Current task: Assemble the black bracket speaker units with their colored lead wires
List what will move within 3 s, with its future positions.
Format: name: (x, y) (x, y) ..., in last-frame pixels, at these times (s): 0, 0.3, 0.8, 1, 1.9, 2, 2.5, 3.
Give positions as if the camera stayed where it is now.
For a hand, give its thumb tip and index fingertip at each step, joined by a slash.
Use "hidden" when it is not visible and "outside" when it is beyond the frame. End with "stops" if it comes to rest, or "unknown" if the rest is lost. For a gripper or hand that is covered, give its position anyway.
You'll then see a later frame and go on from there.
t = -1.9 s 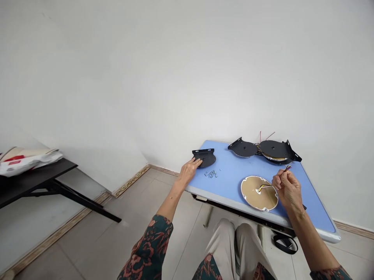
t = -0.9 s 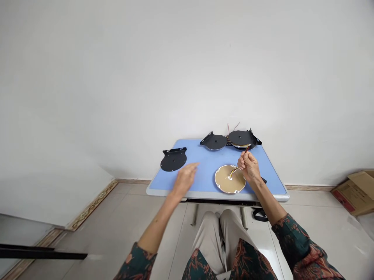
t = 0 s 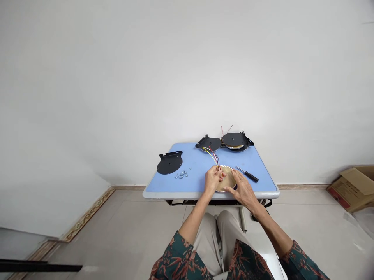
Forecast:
tan speaker disc with colored wires: (226, 179) (223, 173) (218, 170) (217, 169) (215, 169) (215, 168) (214, 169) (212, 169)
left hand: (223, 169)/(222, 172) (219, 163)/(220, 167) (214, 155)/(214, 162) (213, 155)/(215, 159) (205, 141)/(204, 144) (206, 142)/(205, 145) (209, 150)/(208, 150) (205, 150)/(205, 151)
right hand: (223, 187)/(229, 170) (226, 179)/(224, 167) (213, 154)/(211, 158) (210, 154)/(208, 160) (208, 160)/(208, 165) (208, 155)/(205, 159) (204, 150)/(210, 159) (204, 153)/(206, 159)

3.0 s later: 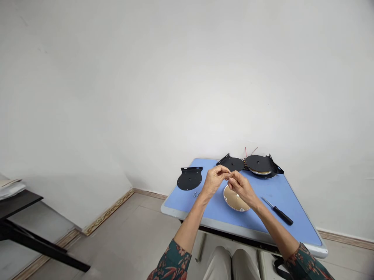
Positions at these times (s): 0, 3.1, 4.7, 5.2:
black round bracket plate: (190, 178) (218, 183) (232, 191) (231, 191)
left hand: (231, 175)/(230, 175) (220, 186)/(219, 187) (223, 180)/(219, 188) (222, 179)/(217, 190)
right hand: (229, 177)/(230, 184) (225, 187)/(219, 188) (232, 196)/(235, 197) unknown

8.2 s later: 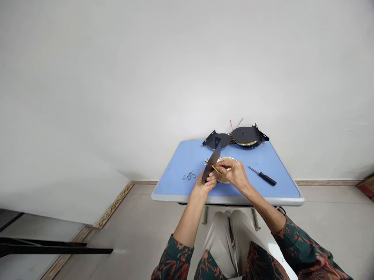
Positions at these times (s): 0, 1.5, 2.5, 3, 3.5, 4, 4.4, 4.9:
black round bracket plate: (212, 163) (215, 165) (219, 170) (219, 168) (220, 164) (219, 168) (219, 168) (223, 162)
tan speaker disc with colored wires: (226, 170) (226, 169) (228, 177) (230, 173) (230, 173) (229, 181) (228, 181) (226, 174)
left hand: (210, 168)/(209, 169) (214, 170)/(211, 172) (215, 169)/(212, 171) (211, 166)/(209, 169) (207, 158)/(206, 165) (205, 157)/(205, 164) (204, 157)/(205, 163) unknown
right hand: (218, 167)/(214, 168) (217, 170)/(214, 172) (219, 170)/(221, 172) (219, 173)/(220, 176) (238, 156)/(235, 154) (219, 161)/(219, 162) (217, 157)/(219, 159) (216, 141)/(218, 143)

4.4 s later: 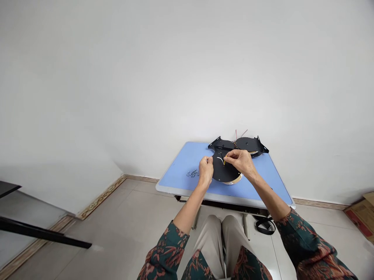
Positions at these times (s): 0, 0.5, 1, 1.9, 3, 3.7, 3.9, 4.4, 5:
black round bracket plate: (223, 169) (227, 165) (229, 161) (230, 170) (232, 173) (230, 172) stops
black-handled screwdriver: (266, 182) (266, 182) (266, 182) (266, 182) (266, 182) (266, 182) (266, 182) (258, 175) (249, 161)
right hand: (225, 158)/(226, 161) (225, 145)/(226, 147) (229, 143)/(229, 144) (228, 153)/(232, 160) (229, 156)/(229, 159) (238, 167)/(241, 169) (243, 165)/(244, 168) (255, 175)/(255, 175) (240, 166)/(242, 172)

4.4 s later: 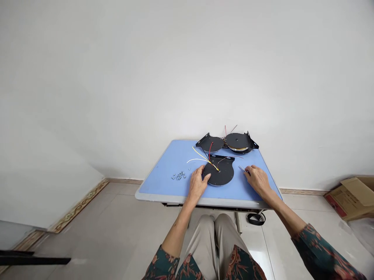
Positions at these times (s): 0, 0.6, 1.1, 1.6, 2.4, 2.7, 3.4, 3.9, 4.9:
black-handled screwdriver: (248, 174) (239, 160) stops
left hand: (208, 174)/(205, 165) (208, 175)/(207, 167) (211, 187)/(210, 170) (212, 188)/(210, 170) (214, 188)/(212, 172) (214, 188)/(212, 172) (215, 188)/(212, 172) (215, 188)/(212, 172) (209, 186)/(223, 182)
right hand: (245, 172)/(245, 172) (230, 164)/(232, 170) (229, 166)/(233, 170) (229, 167)/(234, 170) (229, 167)/(230, 163) stops

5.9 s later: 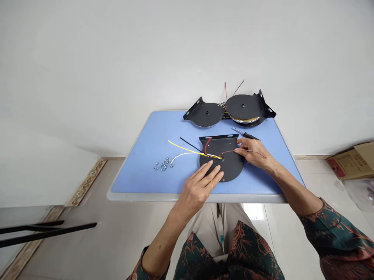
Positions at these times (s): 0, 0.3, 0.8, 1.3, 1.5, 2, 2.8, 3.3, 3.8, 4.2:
left hand: (210, 182)/(226, 173) (212, 182)/(226, 173) (219, 181)/(226, 174) (219, 182)/(225, 175) (217, 182)/(225, 174) (214, 184)/(226, 173) (219, 179)/(225, 172) unknown
right hand: (235, 149)/(234, 148) (236, 149)/(234, 147) (234, 150)/(234, 145) (234, 152)/(234, 147) (233, 153)/(234, 149) (233, 153)/(234, 152) (248, 157)/(245, 154) unknown

